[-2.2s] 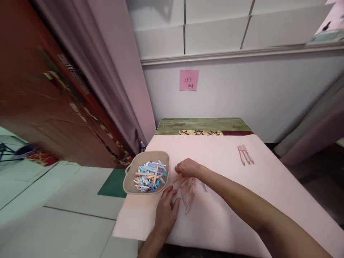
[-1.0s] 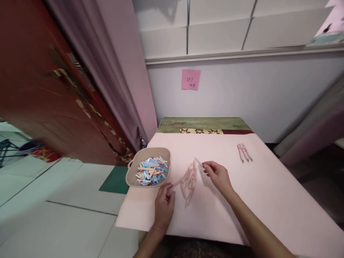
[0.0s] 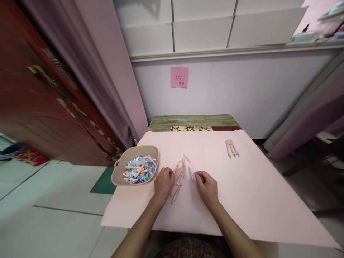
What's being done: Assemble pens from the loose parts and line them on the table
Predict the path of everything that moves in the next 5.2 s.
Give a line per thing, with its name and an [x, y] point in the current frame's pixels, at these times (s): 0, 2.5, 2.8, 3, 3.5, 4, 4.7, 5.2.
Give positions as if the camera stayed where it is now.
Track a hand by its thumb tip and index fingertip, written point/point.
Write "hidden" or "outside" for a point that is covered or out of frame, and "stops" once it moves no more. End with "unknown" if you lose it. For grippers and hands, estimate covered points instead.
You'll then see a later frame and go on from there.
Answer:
pale pink pen front barrel: hidden [166, 178] [166, 178] [166, 178] hidden hidden [182, 186] [187, 190]
white ink refill: hidden hidden [133, 147] [140, 151] [197, 183] [202, 181] [198, 170] [189, 172]
right hand: [197, 175]/[195, 177] [198, 178]/[192, 174] [200, 176]/[194, 172] [198, 177]/[194, 173] [197, 184]/[195, 182] [203, 179]/[201, 179] [198, 169]/[196, 171] [188, 176]/[185, 181]

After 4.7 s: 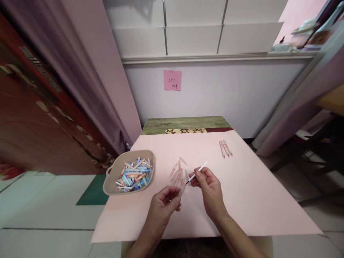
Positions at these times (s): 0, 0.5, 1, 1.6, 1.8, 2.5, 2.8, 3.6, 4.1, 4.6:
pale pink pen front barrel: [182, 191] [187, 194] [166, 196] [154, 194] [155, 193] [169, 199] [179, 202] [182, 205] [183, 202] [185, 202]
white ink refill: [197, 173] [188, 175] [162, 179] [149, 180] [150, 180] [169, 181] [181, 185] hidden hidden hidden
pink patterned pen top barrel: [173, 201] [173, 201] [173, 201] [173, 201] [173, 201] [185, 172] [188, 170] [183, 178] [184, 177] [183, 174]
left hand: [183, 197]/[182, 193] [189, 197]/[192, 194] [165, 191]/[164, 179] [153, 188]/[151, 184] [155, 187]/[153, 184] [171, 192]/[170, 189] [183, 195]/[182, 192] [183, 195]/[184, 192] [184, 194]/[186, 189] [186, 194]/[186, 190]
right hand: [197, 172]/[195, 173] [187, 179]/[185, 185] [198, 174]/[196, 176] [195, 187]/[194, 188] [188, 194]/[185, 194] [188, 170]/[186, 170] [191, 166]/[188, 166] [184, 175]/[180, 172] [184, 180]/[180, 173] [183, 180]/[179, 181]

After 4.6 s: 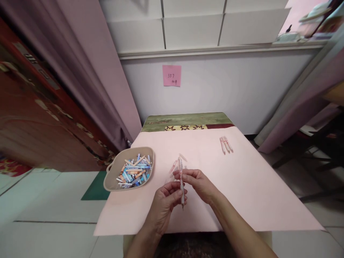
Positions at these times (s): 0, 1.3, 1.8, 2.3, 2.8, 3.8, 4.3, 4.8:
pale pink pen front barrel: [183, 199] [183, 198] [184, 206] [186, 180] [186, 178] [220, 150] stops
pink patterned pen top barrel: [181, 171] [182, 173] [186, 183] [186, 161] [183, 164] [218, 142] stops
left hand: [184, 190]/[184, 186] [185, 191]/[185, 185] [187, 195]/[185, 183] [189, 172]/[181, 167] [190, 170]/[182, 166] [129, 164]/[125, 166] [128, 170]/[130, 169] [133, 169]/[133, 172]
right hand: [181, 177]/[177, 178] [183, 179]/[177, 180] [186, 185]/[180, 190] [185, 166]/[185, 170] [182, 167]/[184, 173] [198, 158]/[199, 163] [192, 169]/[191, 171] [194, 169]/[192, 171]

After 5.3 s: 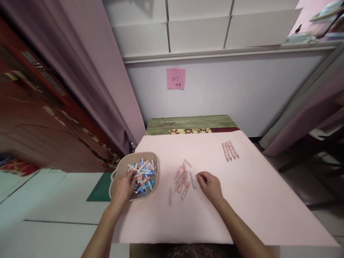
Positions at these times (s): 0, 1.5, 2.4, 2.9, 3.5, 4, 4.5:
white ink refill: hidden hidden hidden hidden [186, 204] [200, 182] [205, 183]
left hand: [135, 177]/[138, 173] [170, 199]/[170, 201] [127, 180]/[127, 182] [134, 191]/[136, 190] [183, 213]/[186, 212] [179, 184]/[180, 185] [178, 176]/[179, 179]
right hand: [199, 176]/[197, 177] [199, 176]/[197, 178] [199, 177]/[197, 179] [199, 177]/[197, 179] [190, 197]/[187, 191] [204, 193]/[202, 195] [207, 195]/[205, 196]

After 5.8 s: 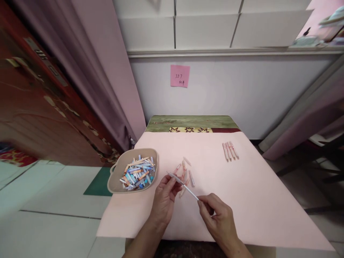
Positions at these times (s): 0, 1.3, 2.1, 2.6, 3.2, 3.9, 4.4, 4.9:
white ink refill: [191, 192] [178, 179] hidden hidden hidden hidden hidden hidden
pale lilac pen front barrel: [176, 178] [166, 176] [173, 179] [173, 180] [174, 181] stops
lilac patterned pen top barrel: [191, 178] [199, 178] [194, 190] [196, 191] [195, 191] [194, 194] [196, 198] [196, 198]
left hand: [176, 178]/[176, 177] [170, 177]/[168, 177] [178, 180]/[175, 181] [178, 181]/[176, 181] [179, 182]/[178, 181] stops
right hand: [201, 203]/[197, 203] [204, 186]/[203, 186] [201, 197]/[198, 192] [201, 197]/[200, 192] [202, 198]/[200, 194] [202, 198]/[199, 203] [195, 206]/[199, 196] [198, 203]/[200, 205]

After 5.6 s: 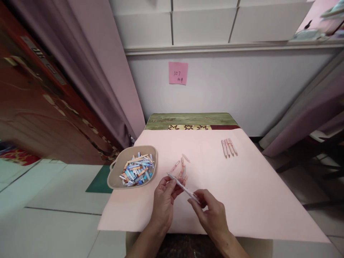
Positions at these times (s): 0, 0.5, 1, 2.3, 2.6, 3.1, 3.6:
pale lilac pen front barrel: [174, 178] [174, 179] [175, 179] [175, 182] [176, 187] [189, 208] [183, 189]
lilac patterned pen top barrel: [190, 194] [189, 194] [187, 193] [184, 191] [193, 194] [194, 186] [174, 170]
left hand: [176, 179]/[176, 179] [177, 180]/[177, 179] [177, 180]/[178, 180] [177, 179]/[177, 180] [183, 187]/[181, 188] [196, 200]/[194, 199] [182, 180]/[182, 180]
right hand: [191, 201]/[194, 194] [194, 198]/[195, 205] [192, 198]/[192, 208] [196, 202]/[193, 197] [195, 196]/[196, 194] [200, 179]/[195, 177] [191, 191]/[187, 199]

